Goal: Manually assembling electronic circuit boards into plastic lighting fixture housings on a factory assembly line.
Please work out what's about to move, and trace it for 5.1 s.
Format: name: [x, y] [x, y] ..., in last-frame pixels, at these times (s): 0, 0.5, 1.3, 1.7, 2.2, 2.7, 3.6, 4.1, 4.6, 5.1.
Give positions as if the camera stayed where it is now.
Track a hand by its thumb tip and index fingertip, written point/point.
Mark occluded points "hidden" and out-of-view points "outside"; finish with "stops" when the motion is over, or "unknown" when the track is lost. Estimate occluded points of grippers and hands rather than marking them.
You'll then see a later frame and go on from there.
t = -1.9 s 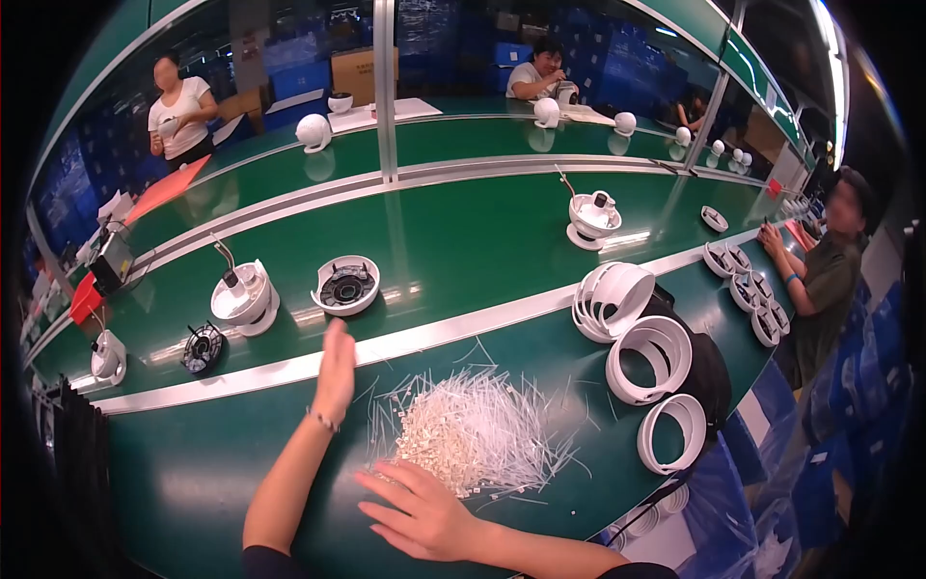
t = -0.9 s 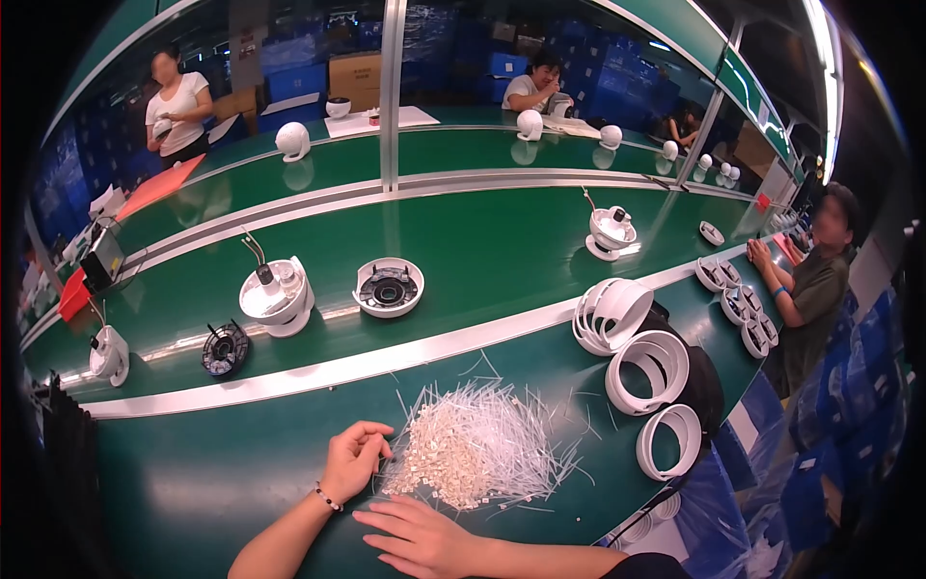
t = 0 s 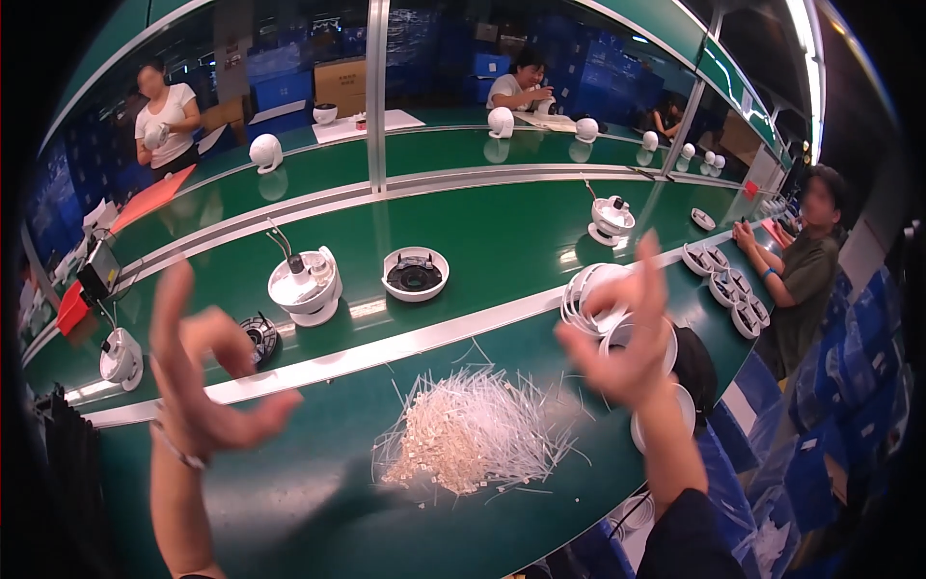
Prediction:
black disc with circuit board: [256, 342] [256, 342] [291, 346] [255, 370] [238, 389] [235, 394] [235, 385] [224, 391] [308, 423] [284, 469]
white plastic housing ring: [676, 414] [676, 414] [660, 417] [659, 417] [644, 404] outside [303, 540] [284, 547] [335, 436] [328, 462]
left hand: [292, 381]/[171, 249] [183, 408]/[80, 253] [285, 347]/[268, 332] [233, 369]/[228, 365] [215, 391]/[210, 384] [213, 393]/[207, 389] [215, 384]/[208, 378] [203, 394]/[198, 386] [327, 466]/[299, 410] [243, 424]/[303, 413]
right hand: [568, 326]/[647, 237] [659, 331]/[726, 231] [635, 440]/[647, 436] [634, 438]/[642, 434] [605, 461]/[609, 450] [374, 564]/[364, 554] outside/[316, 557] outside/[254, 515] [313, 489]/[362, 389] [310, 530]/[335, 401]

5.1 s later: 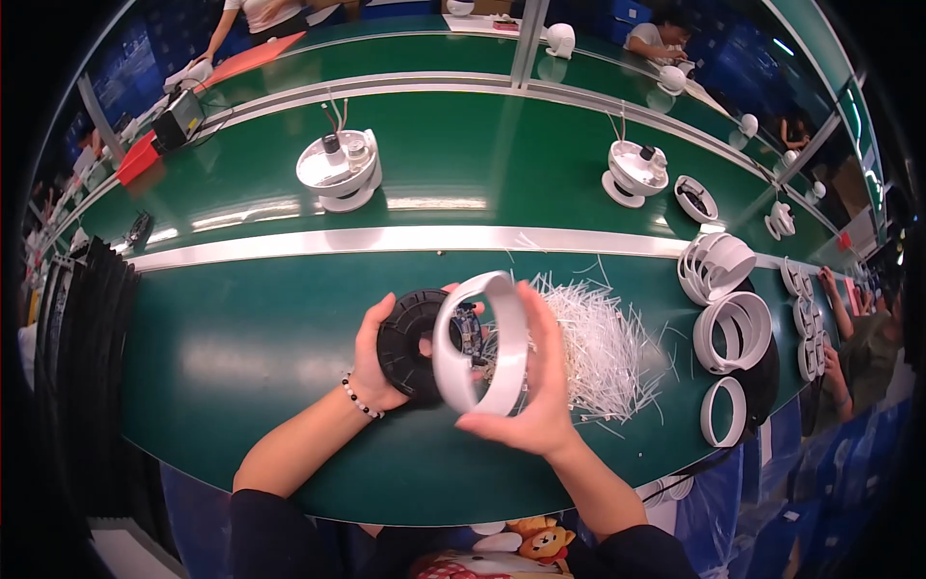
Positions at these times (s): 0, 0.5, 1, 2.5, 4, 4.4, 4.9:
black disc with circuit board: [427, 347] [423, 349] [422, 351] [527, 358] [533, 365] [501, 366] [482, 320]
white plastic housing ring: [480, 349] [439, 351] [439, 354] [528, 367] [534, 373] [503, 374] [484, 325]
left hand: [388, 288]/[459, 290] [398, 303]/[457, 310] [394, 309]/[459, 314] [384, 364]/[433, 309] [463, 388]/[469, 328] [456, 360]/[471, 328] [425, 322]/[432, 280]
right hand: [459, 425]/[534, 285] [431, 432]/[492, 301] [433, 440]/[484, 304] [485, 363]/[507, 310] [527, 322]/[530, 338] [526, 319]/[521, 337] [525, 321]/[515, 312]

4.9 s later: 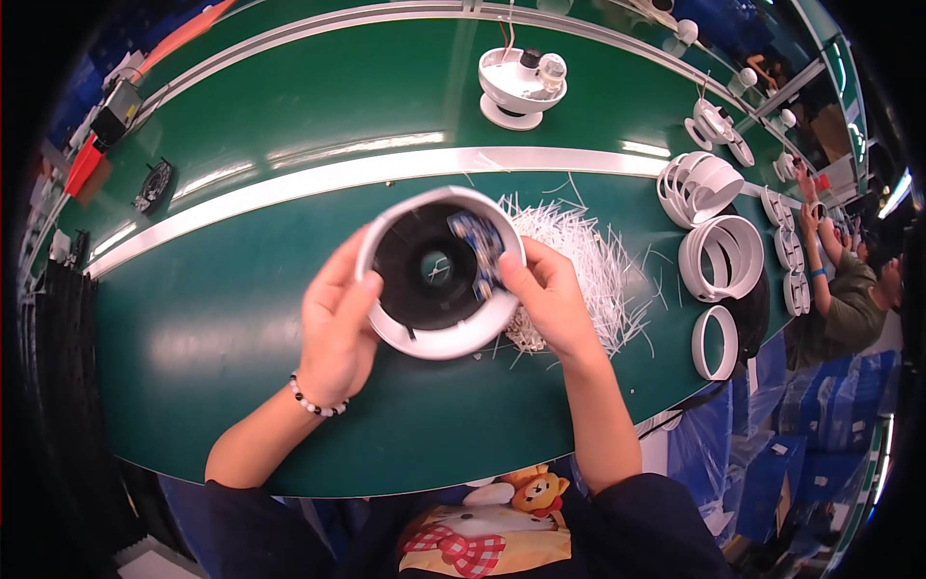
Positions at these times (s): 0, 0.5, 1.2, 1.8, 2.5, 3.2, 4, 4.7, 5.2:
black disc with circuit board: [435, 266] [392, 239] [337, 120] [438, 78] stops
white plastic housing ring: [440, 272] [394, 247] [342, 117] [439, 76] stops
white plastic housing ring: [715, 343] [715, 343] [715, 343] [715, 343] [715, 340] [791, 240] [465, 270] [559, 257] [499, 299]
left hand: [378, 273]/[383, 223] [325, 250]/[348, 202] [291, 122]/[300, 120] [386, 270]/[399, 263] [384, 313]/[389, 311] [392, 318]/[400, 315] [442, 354]/[438, 323] [482, 239]/[476, 202] [294, 130]/[273, 121]
right hand: [495, 258]/[483, 248] [458, 316]/[443, 289] [383, 375]/[389, 292] [393, 405]/[377, 357] [688, 368]/[706, 353] [754, 330]/[811, 322] [454, 394]/[547, 223] [550, 346]/[592, 213] [469, 410]/[567, 220]

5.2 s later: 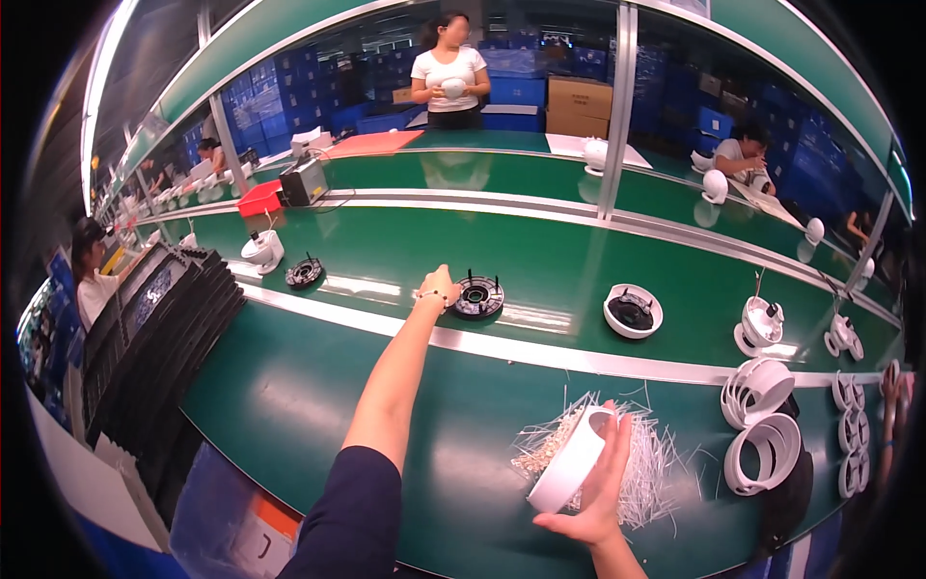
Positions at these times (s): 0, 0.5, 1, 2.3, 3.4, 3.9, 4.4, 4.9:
black disc with circuit board: [476, 297] [505, 309] [568, 384] [544, 433] [556, 426] [557, 330] [580, 298] [580, 298]
white plastic housing ring: [574, 459] [549, 472] [619, 413] [563, 430] [560, 425] [563, 330] [581, 296] [581, 296]
black disc with circuit board: [304, 272] [304, 272] [304, 272] [304, 272] [304, 272] [304, 272] [371, 286] [415, 294]
left hand: [459, 287]/[444, 272] [489, 307]/[488, 301] [556, 419]/[542, 371] [520, 389]/[562, 408] [525, 411]/[569, 415] [529, 299]/[544, 309] [439, 247]/[440, 240] [393, 277]/[386, 261]
right hand: [527, 522]/[633, 415] [520, 527]/[608, 419] [586, 448]/[673, 404] [524, 496]/[610, 406] [518, 486]/[607, 408] [555, 457]/[639, 398] [759, 453]/[761, 461] [796, 435]/[797, 436]

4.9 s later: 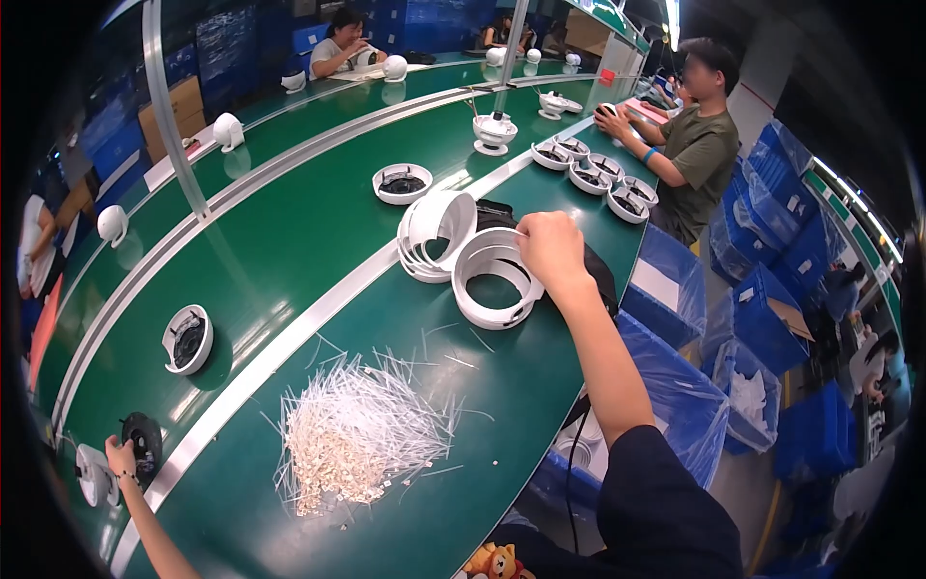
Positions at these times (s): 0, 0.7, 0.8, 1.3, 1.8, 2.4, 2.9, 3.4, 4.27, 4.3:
black disc with circuit board: [142, 446] [160, 482] [155, 491] [144, 519] hidden hidden hidden hidden [143, 541] [140, 535]
white plastic housing ring: [498, 275] [281, 536] [289, 574] outside [201, 509] [196, 557] [177, 567] [172, 575] [152, 523] [147, 519]
left hand: [127, 441]/[113, 434] [165, 489]/[156, 483] [167, 490]/[155, 489] [181, 490]/[157, 480] [214, 498]/[185, 476] [190, 508]/[209, 478] [177, 511]/[194, 478] [176, 513]/[210, 477] [163, 504]/[166, 477] [154, 504]/[156, 478]
right hand: [524, 237]/[527, 237] outside outside outside [215, 498]/[217, 419] [265, 559]/[208, 461] [254, 567]/[186, 479] [268, 565]/[187, 485] outside/[226, 550] outside/[238, 573]

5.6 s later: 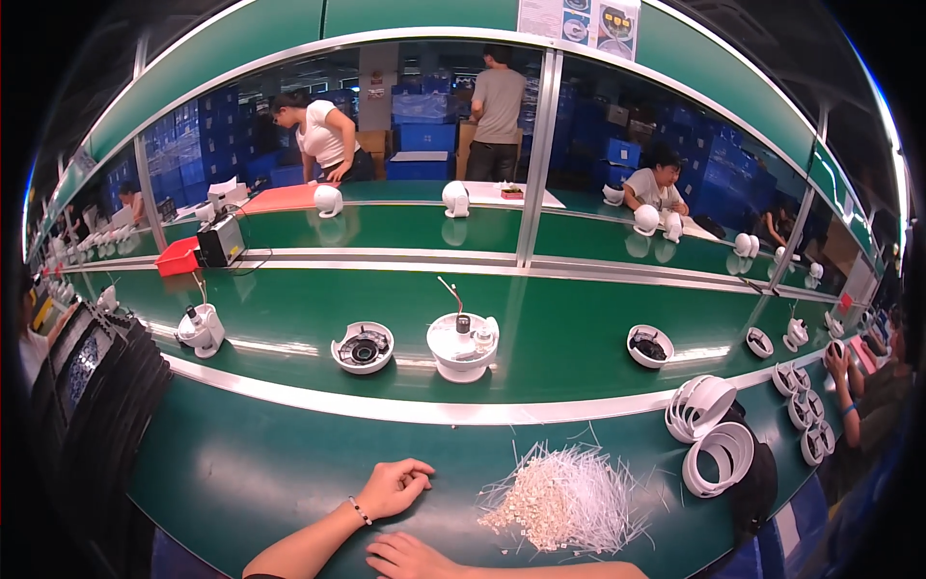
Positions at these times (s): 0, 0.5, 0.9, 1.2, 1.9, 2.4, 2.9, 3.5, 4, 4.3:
left hand: [423, 478]/[430, 472] [424, 484]/[429, 474] [417, 487]/[422, 480] [415, 490]/[420, 482] [411, 488]/[416, 481] [408, 488]/[415, 480] [412, 488]/[417, 479] [401, 487]/[409, 478] unknown
right hand: outside/[372, 561] [387, 578]/[373, 556] [382, 576]/[363, 543] [383, 576]/[364, 540] [379, 575]/[358, 532] [378, 573]/[350, 531] [377, 573]/[354, 532] [372, 574]/[346, 540] [355, 569]/[332, 533] [349, 568]/[322, 526]

